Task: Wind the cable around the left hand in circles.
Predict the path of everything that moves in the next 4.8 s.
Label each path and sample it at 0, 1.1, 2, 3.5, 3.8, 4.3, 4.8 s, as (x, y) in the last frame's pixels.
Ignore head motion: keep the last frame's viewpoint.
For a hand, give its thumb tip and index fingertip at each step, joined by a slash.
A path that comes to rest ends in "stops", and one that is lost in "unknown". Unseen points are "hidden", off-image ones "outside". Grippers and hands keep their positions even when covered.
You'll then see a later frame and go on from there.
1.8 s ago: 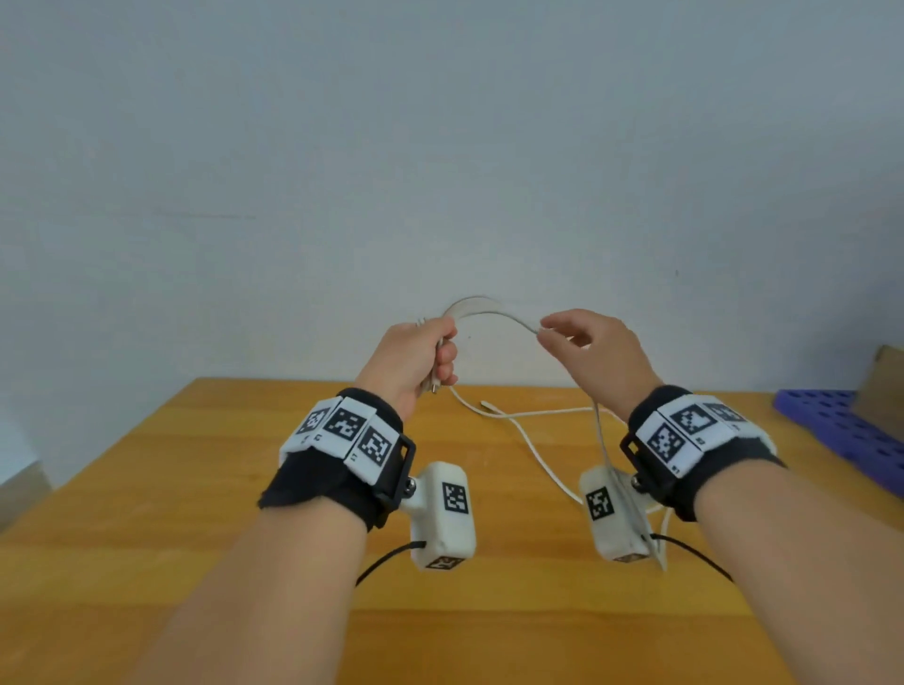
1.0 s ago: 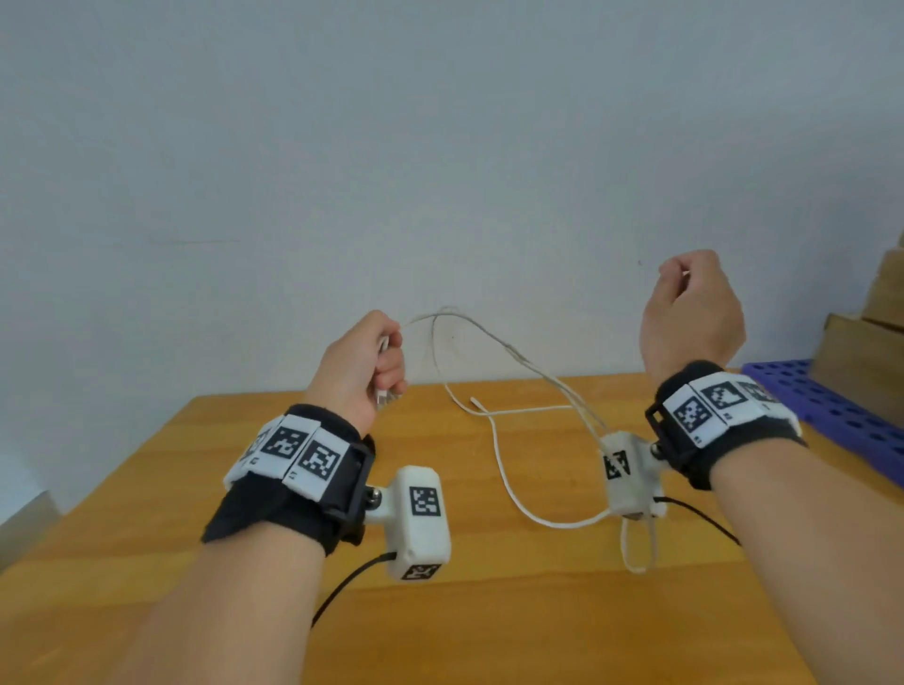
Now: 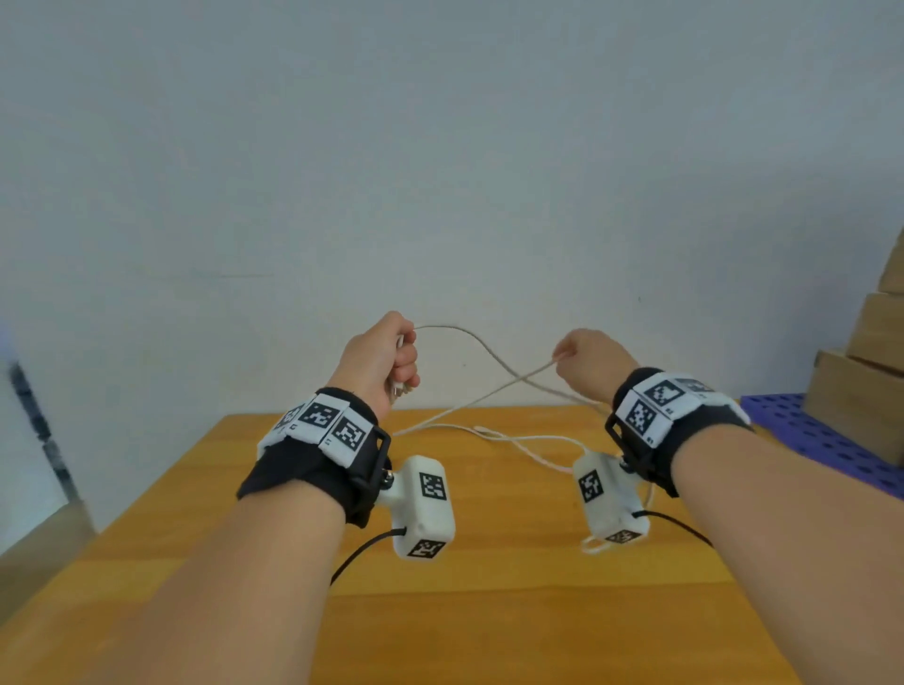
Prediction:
white cable: (501, 367) (474, 390) (449, 398) (484, 406) (486, 402) (481, 379) (475, 387)
left hand: (411, 326)/(409, 338) (463, 345)/(485, 388) (458, 384)/(447, 372) (488, 370)/(503, 418) (488, 370)/(502, 416) (469, 347)/(494, 383) (478, 370)/(486, 364)
right hand: (564, 360)/(556, 358) (486, 367)/(475, 377) (465, 446)/(465, 462) (495, 384)/(498, 381) (500, 377)/(497, 374) (491, 398)/(477, 410) (475, 422)/(478, 450)

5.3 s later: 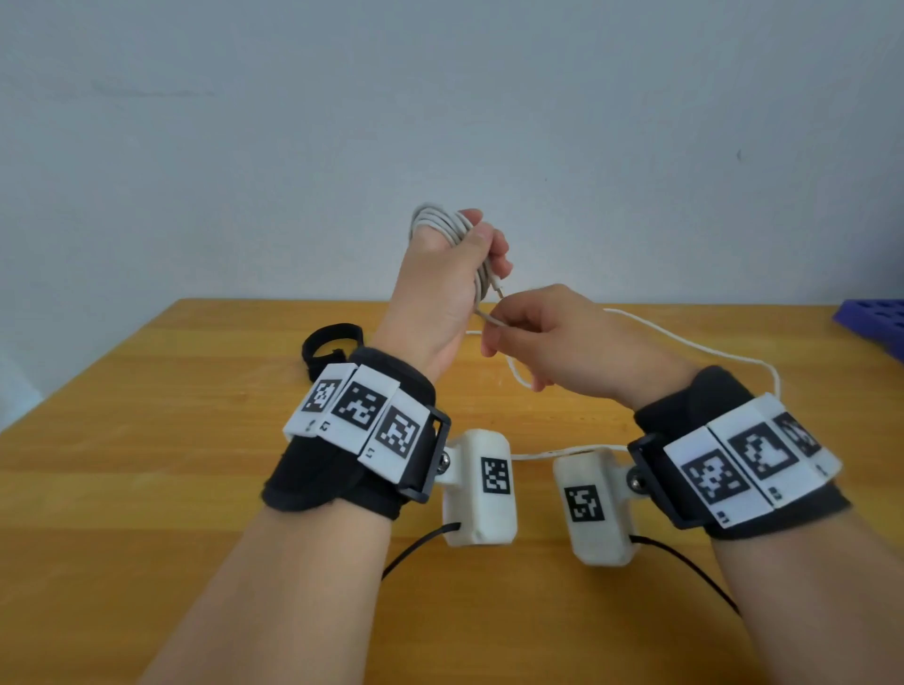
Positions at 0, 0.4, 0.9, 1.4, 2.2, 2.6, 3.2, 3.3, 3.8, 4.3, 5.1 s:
white cable: (455, 237) (448, 239) (506, 289) (514, 292) (512, 253) (510, 264) (482, 250) (471, 237) (449, 248) (456, 256) (486, 275)
left hand: (480, 231)/(484, 222) (485, 256)/(488, 244) (517, 230)/(532, 287) (523, 227)/(534, 317) (503, 194)/(534, 273) (503, 200)/(552, 247) (487, 229)/(493, 210) (485, 232)/(487, 214) (483, 260)/(489, 246) (489, 274)/(492, 264) (503, 338)/(500, 332)
right hand: (488, 326)/(485, 355) (496, 308)/(493, 332) (516, 265)/(516, 299) (527, 250)/(539, 248) (547, 254)/(518, 253) (544, 276)/(517, 291) (498, 329)/(485, 343) (496, 340)/(478, 359) (480, 347)/(475, 374) (483, 328)/(473, 338) (494, 316)/(502, 323)

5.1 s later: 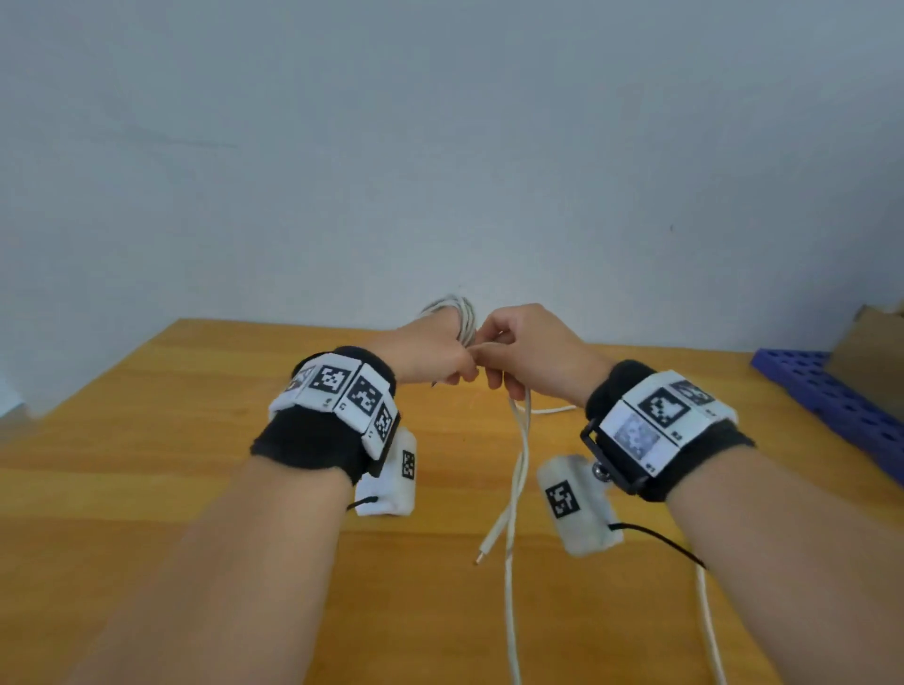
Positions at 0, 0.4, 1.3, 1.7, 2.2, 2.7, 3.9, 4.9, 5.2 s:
white cable: (462, 318) (430, 307) (450, 372) (449, 344) (473, 344) (433, 291) (451, 427) (464, 396) (472, 380)
left hand: (474, 369)/(471, 364) (450, 338)/(441, 359) (461, 301)/(467, 392) (443, 286)/(475, 347) (475, 294)/(491, 298) (475, 286)/(488, 303) (454, 339)/(469, 438) (459, 326)/(490, 421) (462, 326)/(501, 389)
right hand: (467, 351)/(473, 357) (481, 370)/(484, 394) (494, 322)/(484, 368) (487, 344)/(469, 384) (466, 391)/(450, 433) (444, 413)/(433, 461) (450, 382)/(467, 405) (513, 351)/(491, 363) (516, 362)/(478, 375)

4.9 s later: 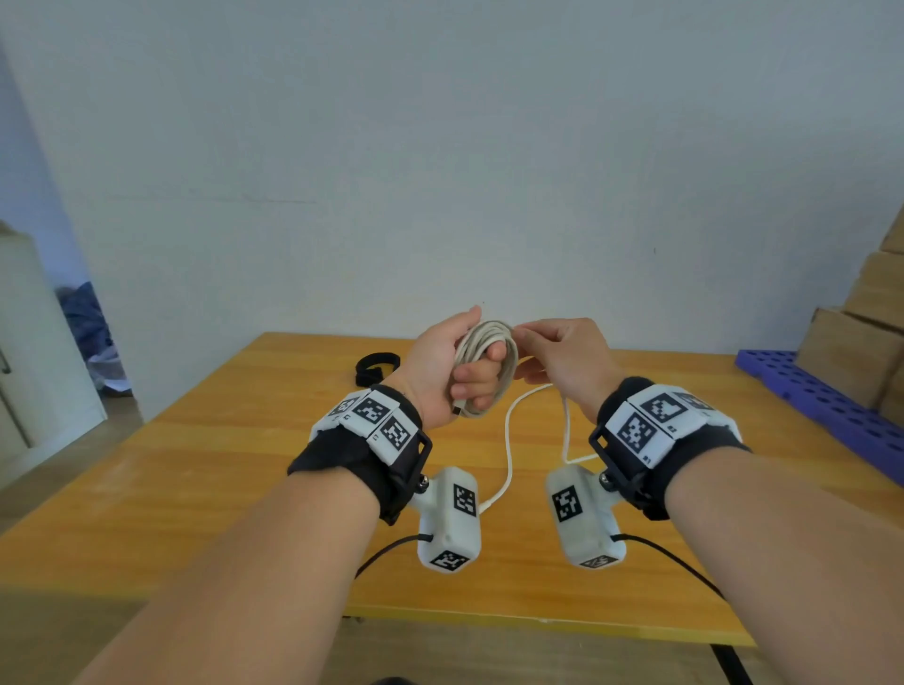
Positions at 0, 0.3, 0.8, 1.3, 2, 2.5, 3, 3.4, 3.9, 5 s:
white cable: (484, 353) (490, 343) (505, 328) (501, 314) (454, 309) (473, 349) (491, 378) (492, 369) (491, 357) (469, 392)
left hand: (481, 308)/(499, 358) (482, 307)/(505, 338) (496, 286)/(528, 307) (496, 282)/(511, 292) (492, 311)/(497, 344) (501, 351)/(503, 379) (506, 327)/(507, 387) (514, 323)/(506, 379) (497, 311)/(498, 361) (497, 360)/(475, 367)
right hand: (516, 327)/(502, 336) (519, 335)/(494, 344) (525, 356)/(504, 368) (496, 367)/(489, 395) (493, 374)/(494, 393) (514, 364)/(513, 354) (522, 353)/(523, 343) (512, 341)/(515, 337) (498, 364)/(491, 334) (515, 344)/(514, 337)

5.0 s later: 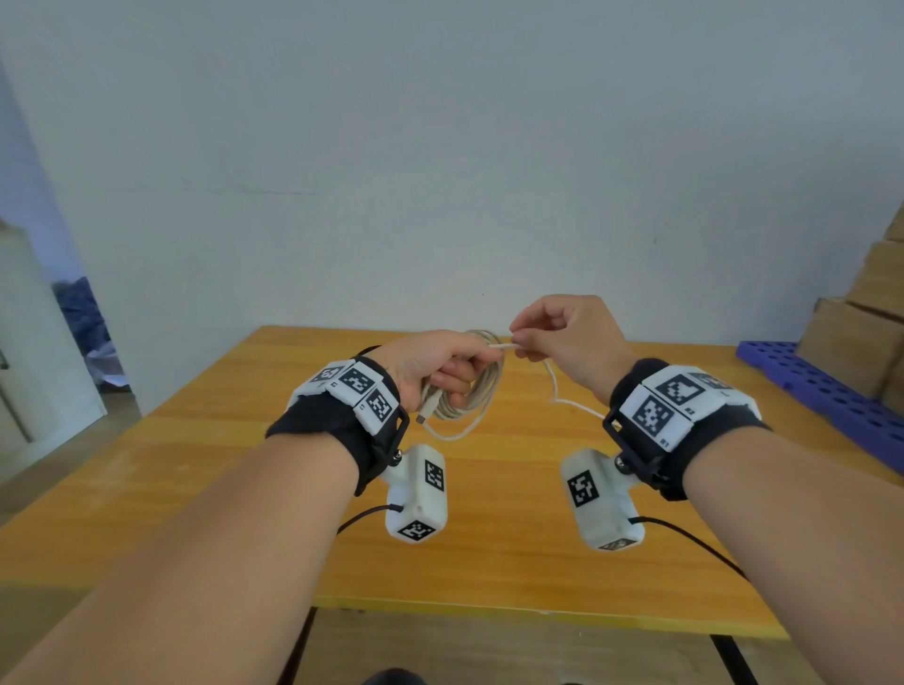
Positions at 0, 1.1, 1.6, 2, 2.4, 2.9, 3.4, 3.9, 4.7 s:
white cable: (469, 384) (484, 342) (487, 327) (459, 310) (455, 316) (467, 382) (488, 374) (493, 348) (489, 312)
left hand: (497, 352)/(475, 359) (495, 302)/(496, 316) (498, 295)/(501, 296) (488, 317)/(476, 304) (490, 341)/(476, 319) (487, 324)/(499, 380) (503, 303)/(503, 369) (490, 278)/(508, 333) (506, 279)/(517, 308)
right hand: (515, 336)/(514, 329) (510, 340)/(500, 366) (485, 378)/(478, 399) (485, 376)/(482, 401) (483, 377)/(484, 394) (491, 351)/(502, 357) (516, 325)/(506, 334) (527, 334)/(511, 350) (500, 358)/(493, 381)

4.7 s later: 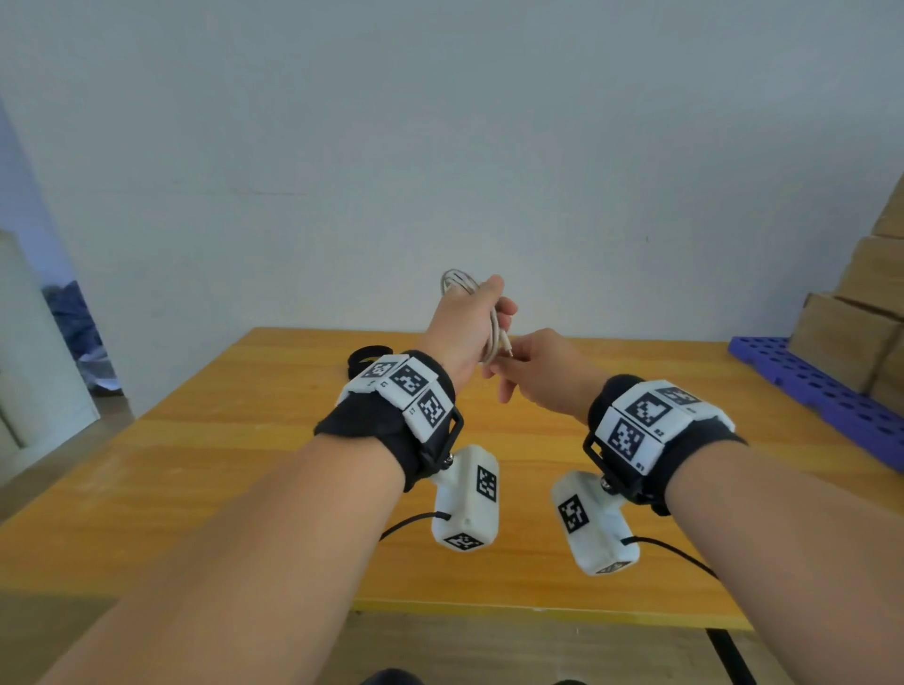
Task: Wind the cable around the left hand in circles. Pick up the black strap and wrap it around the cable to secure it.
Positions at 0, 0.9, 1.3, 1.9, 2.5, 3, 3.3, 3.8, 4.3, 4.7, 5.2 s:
white cable: (480, 311) (452, 333) (455, 389) (467, 386) (374, 371) (327, 364) (338, 368) (419, 355) (461, 359) (449, 376) (486, 380)
black strap: (369, 359) (369, 359) (369, 359) (369, 359) (369, 359) (369, 359) (365, 380) (454, 367) (507, 376) (537, 399) (546, 397)
left hand: (496, 278)/(508, 307) (487, 359)/(471, 369) (478, 366)/(486, 394) (470, 347)/(468, 359) (389, 317)/(374, 348) (331, 318)/(321, 345) (338, 319)/(332, 349) (449, 346)/(430, 343) (499, 356)/(485, 354) (483, 349)/(463, 369) (495, 318)/(500, 353)
right hand: (492, 356)/(486, 379) (472, 386)/(479, 399) (483, 365)/(493, 364) (475, 317)/(465, 337) (423, 319)/(415, 346) (387, 384)/(367, 362) (392, 397)/(400, 391) (472, 345)/(469, 350) (509, 343)/(509, 346) (538, 312)/(539, 317) (510, 324)/(505, 320)

